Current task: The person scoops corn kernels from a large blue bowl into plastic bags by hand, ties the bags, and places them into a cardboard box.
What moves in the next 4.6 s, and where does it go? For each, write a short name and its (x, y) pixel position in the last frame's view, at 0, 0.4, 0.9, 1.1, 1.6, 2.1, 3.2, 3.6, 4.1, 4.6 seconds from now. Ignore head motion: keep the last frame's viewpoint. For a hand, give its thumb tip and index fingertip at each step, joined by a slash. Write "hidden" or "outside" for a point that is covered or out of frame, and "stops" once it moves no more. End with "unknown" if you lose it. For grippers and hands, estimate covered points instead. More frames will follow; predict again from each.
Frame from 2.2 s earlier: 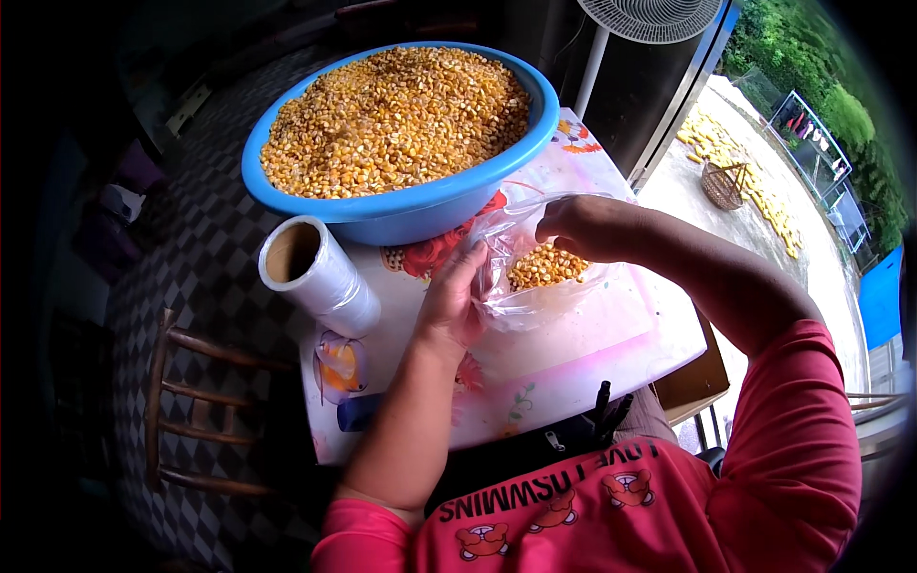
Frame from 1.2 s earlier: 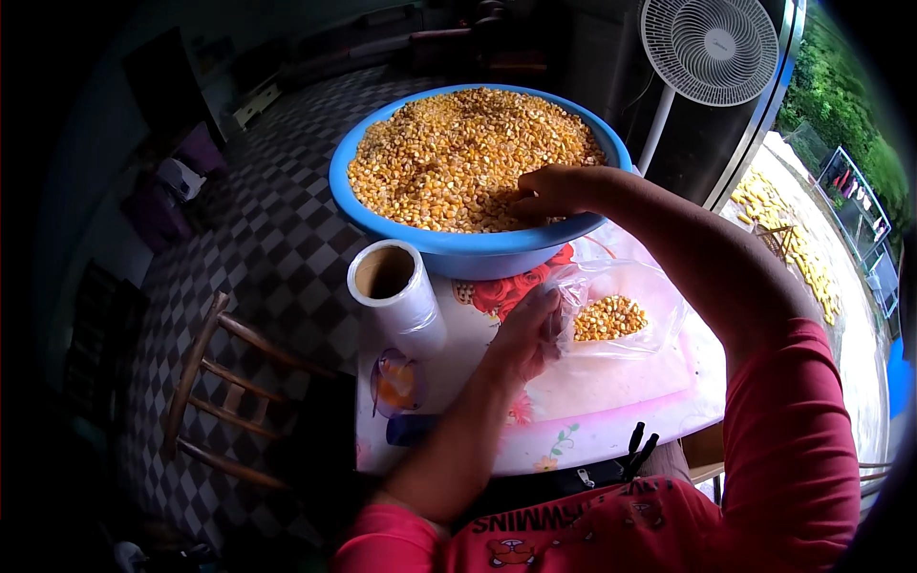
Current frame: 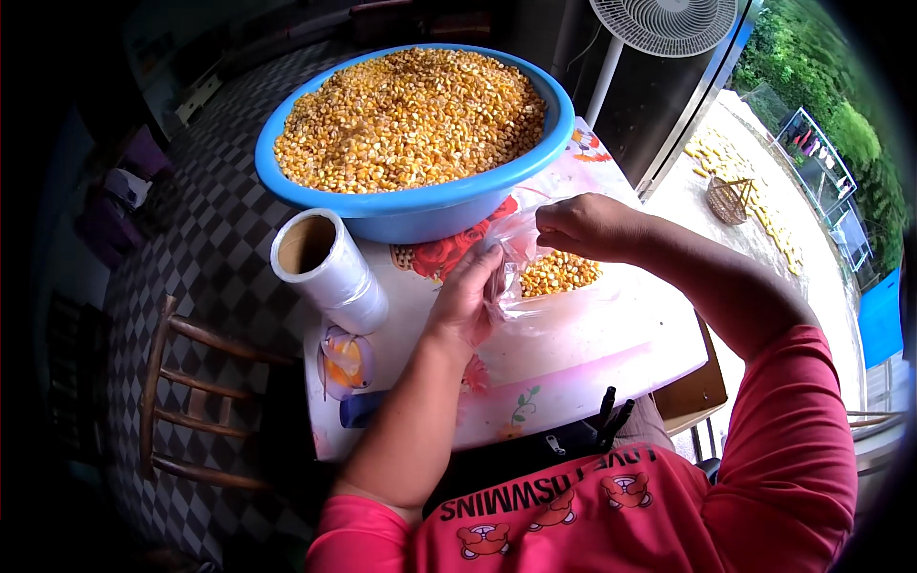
left hand: (505, 241)/(519, 228) (503, 248)/(515, 238) (506, 243)/(511, 250) (501, 246)/(504, 254) (504, 239)/(516, 232) (498, 248)/(509, 242) (503, 246)/(511, 222) stops
right hand: (547, 241)/(556, 232) (553, 242)/(564, 233) (531, 198)/(525, 190) (467, 149)/(475, 146) (396, 186)/(406, 181) (502, 160)/(508, 162) (545, 201)/(535, 201) (444, 172)/(454, 167) (426, 156)/(437, 151) (532, 242)/(533, 233)

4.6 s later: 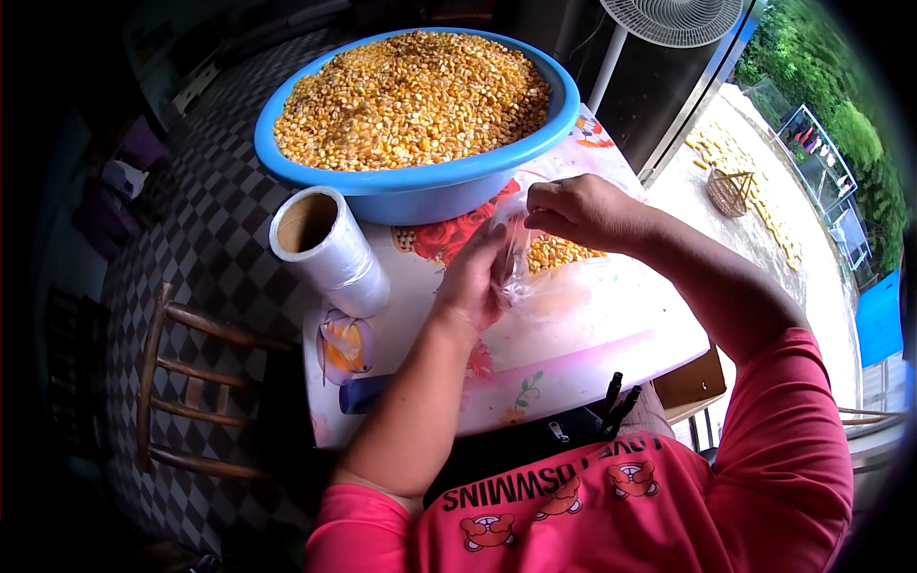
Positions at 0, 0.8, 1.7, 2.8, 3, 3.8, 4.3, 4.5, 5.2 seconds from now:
clear plastic bag of corn kernels: (555, 254) (559, 250) (560, 267) (617, 321) (654, 332) (637, 300) (635, 325) (623, 322) (629, 335)
left hand: (505, 223)/(520, 209) (503, 224)/(516, 216) (512, 242)/(515, 229) (574, 333)/(578, 310) (646, 326)/(654, 301) (653, 319)/(643, 323) (640, 293)/(642, 285) (628, 298)/(631, 286) (605, 290)/(635, 281)
right hand: (538, 224)/(539, 215) (597, 223)/(583, 208) (609, 270)/(610, 270) (672, 322)/(682, 318) (664, 354)/(670, 350) (666, 322)/(675, 301) (647, 316)/(654, 307) (626, 319)/(638, 297) (630, 301)/(604, 283)

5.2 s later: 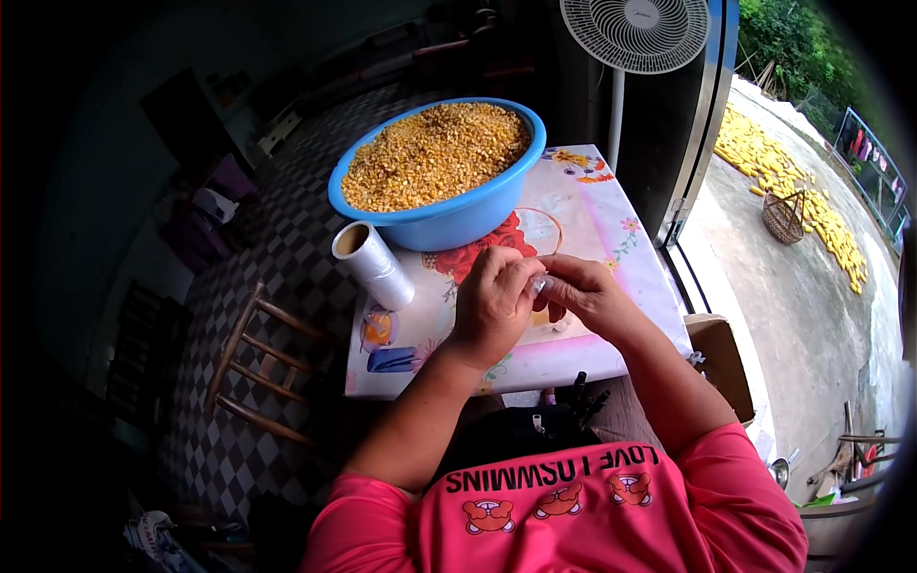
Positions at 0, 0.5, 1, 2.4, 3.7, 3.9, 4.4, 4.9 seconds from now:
clear plastic bag of corn kernels: (549, 312) (539, 301) (629, 258) (694, 417) (695, 410) (696, 394) hidden hidden
left hand: (527, 278)/(538, 266) (527, 257)/(524, 255) (499, 297)/(498, 291) (491, 330)/(498, 322) (488, 335)/(491, 325) (489, 335)/(491, 325) (505, 338)/(509, 325) (516, 330)/(518, 319)
right hand: (541, 283)/(531, 274) (531, 270)/(541, 261) (687, 171)/(684, 172) (715, 417)/(713, 416) (722, 398)/(723, 395) (709, 379)/(710, 374) (713, 384)/(713, 377) (669, 295)/(663, 282)

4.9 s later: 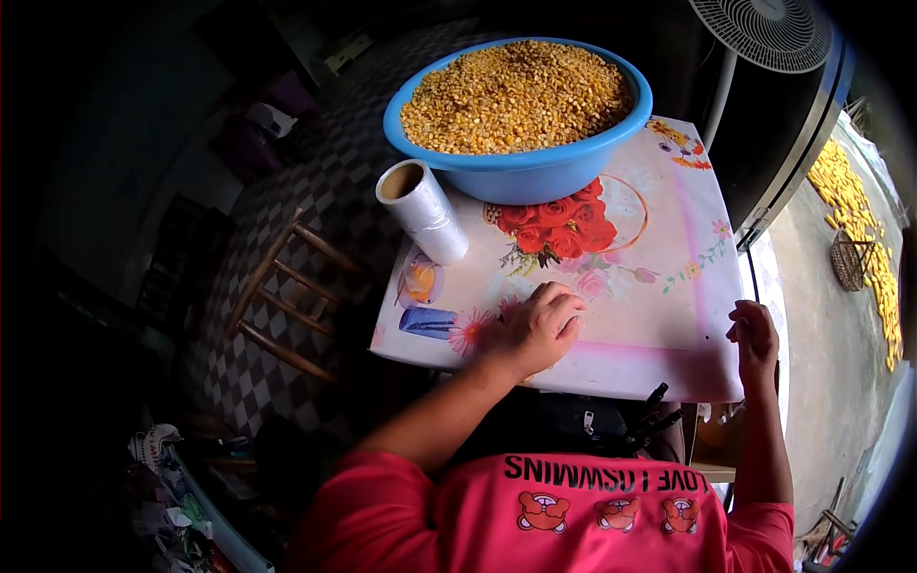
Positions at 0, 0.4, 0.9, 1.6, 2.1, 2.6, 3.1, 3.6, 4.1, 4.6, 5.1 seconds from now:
roll of plastic bags: (424, 212) (424, 212) (425, 225) (522, 249) (530, 252) (538, 255) (591, 266) (615, 258) (583, 241) (571, 243) (554, 282)
empty clear plastic bag: hidden hidden hidden hidden hidden hidden (609, 319) (661, 321) (672, 298) (675, 286) (675, 286)
left hand: (572, 318)/(578, 307) (421, 236)/(416, 210) (414, 230)/(403, 216) (535, 220)/(512, 204) (549, 229)/(534, 215) (562, 232)/(542, 218) (614, 265)/(593, 241) (602, 285)/(603, 256) (568, 244)/(572, 221) (595, 242)/(571, 222) (568, 302)/(547, 275)
right hand: (740, 324)/(738, 309) (702, 321)/(697, 309) (701, 320)/(697, 311) (698, 319)/(694, 312) (578, 321)/(587, 297) (550, 320)/(557, 317) (605, 370)/(604, 368) (694, 363)/(692, 366) (734, 339)/(737, 342) (738, 338)/(746, 326) (608, 324)/(624, 256)

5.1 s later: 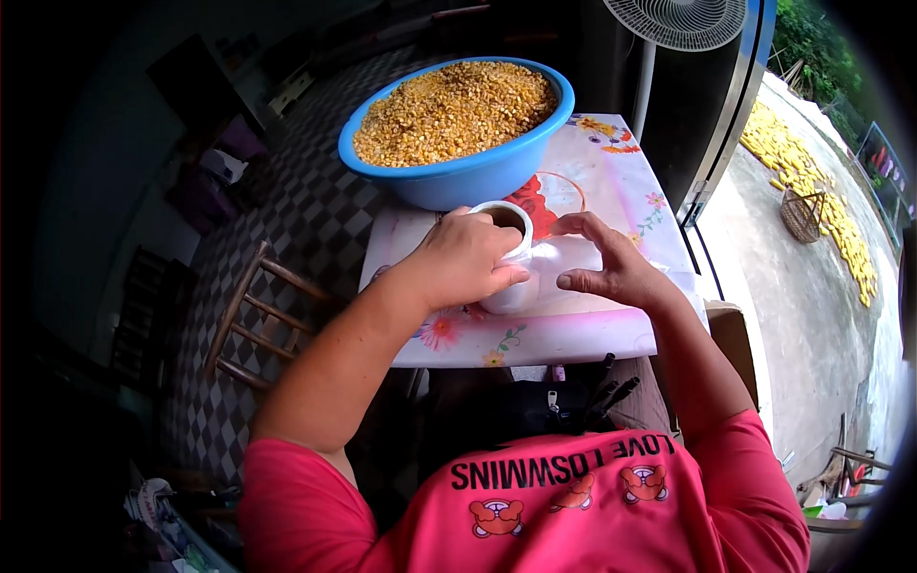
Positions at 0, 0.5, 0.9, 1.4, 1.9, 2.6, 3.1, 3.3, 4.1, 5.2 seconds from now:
roll of plastic bags: (506, 258) (502, 260) (497, 258) (497, 258) (452, 249) (380, 227) stops
empty clear plastic bag: (585, 262) (568, 270) (595, 302) (607, 319) (614, 302) (614, 301) (606, 280) (583, 276) (555, 257) (553, 257)
left hand: (522, 274)/(500, 254) (515, 269)/(496, 250) (515, 266)/(491, 247) (512, 262)/(494, 245) (445, 249)/(435, 236) (366, 226)/(362, 202) (511, 283)/(506, 240) (576, 298)/(584, 277) (532, 251)/(542, 257) (532, 254)/(543, 260)
right hand: (562, 287)/(565, 229) (545, 280)/(544, 275) (553, 296)/(550, 291) (601, 331)/(598, 321) (627, 286)/(627, 289) (632, 286)/(630, 290) (627, 244)/(612, 253) (614, 221)/(600, 229) (589, 257)/(574, 259) (588, 288)/(584, 296)

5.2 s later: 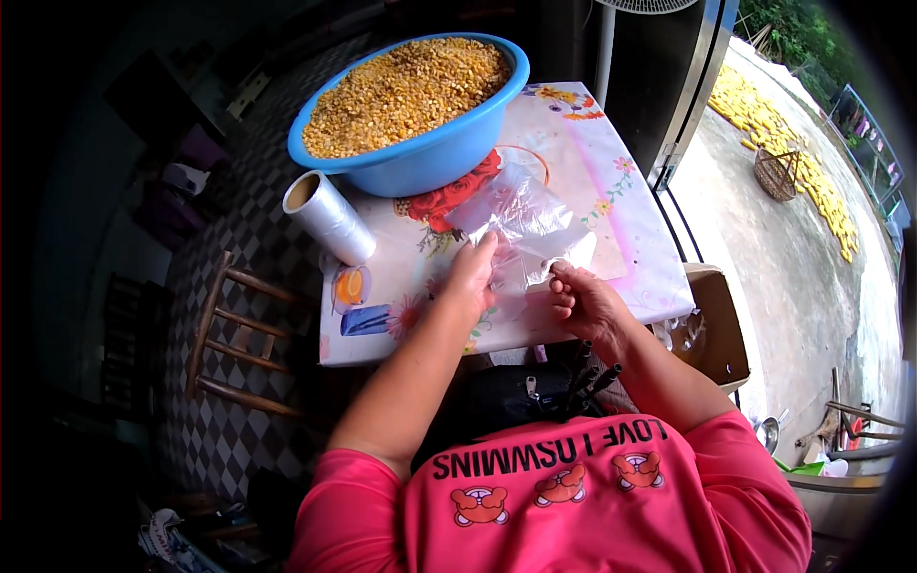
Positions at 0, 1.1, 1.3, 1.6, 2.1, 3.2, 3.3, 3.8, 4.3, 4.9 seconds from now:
empty clear plastic bag: (519, 233) (511, 246) (510, 247) (522, 244) (522, 244) (523, 247) (521, 245) (523, 248) (536, 246) (556, 258)
left hand: (496, 233)/(508, 238) (483, 263)/(473, 252) (478, 257)/(464, 246) (552, 285)/(546, 278) (537, 280)/(539, 283) (543, 289)/(547, 288) (551, 293)/(552, 290) (537, 283)/(539, 286) (504, 271)/(502, 274) (543, 275)/(527, 236)
right hand: (558, 263)/(554, 272) (557, 255)/(567, 265) (556, 257)/(568, 267) (552, 257)/(557, 268) (557, 266)/(558, 276) (561, 265)/(559, 286) (557, 266)/(551, 284) (564, 261)/(570, 285) (591, 245)/(594, 248) (599, 237)/(606, 248)

